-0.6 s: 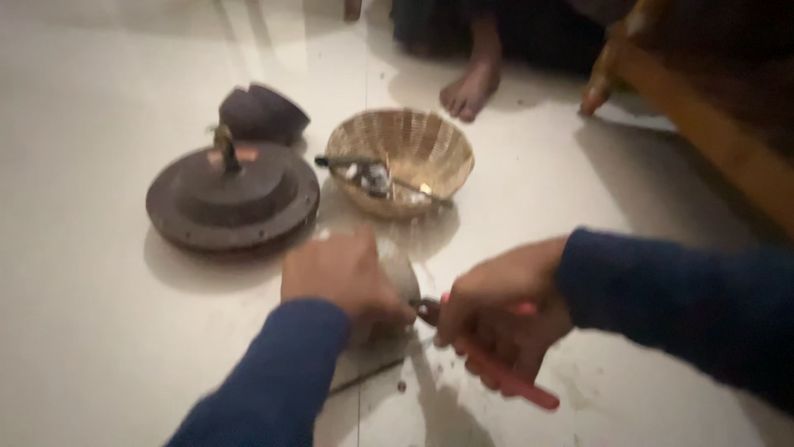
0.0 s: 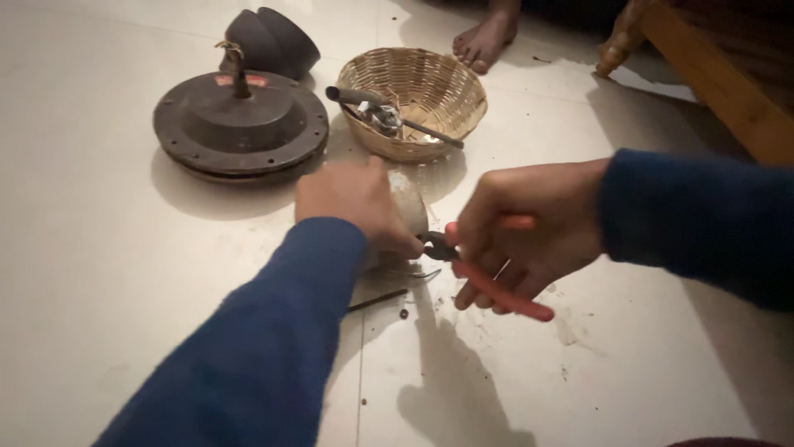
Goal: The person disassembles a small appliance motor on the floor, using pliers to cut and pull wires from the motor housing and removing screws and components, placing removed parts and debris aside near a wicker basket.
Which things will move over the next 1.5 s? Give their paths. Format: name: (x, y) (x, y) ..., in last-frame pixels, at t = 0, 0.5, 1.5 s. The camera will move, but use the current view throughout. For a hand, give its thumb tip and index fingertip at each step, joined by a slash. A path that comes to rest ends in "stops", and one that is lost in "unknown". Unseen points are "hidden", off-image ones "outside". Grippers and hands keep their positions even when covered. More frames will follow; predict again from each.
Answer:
red-handled pliers: (478, 267) (481, 276) (473, 285)
round silver motor housing: (391, 216) (392, 218) (407, 223)
left hand: (413, 256)/(366, 193) (415, 258)/(371, 194) (407, 261)/(393, 199)
right hand: (458, 253)/(464, 278) (505, 279)/(488, 290) (465, 293)/(488, 310)

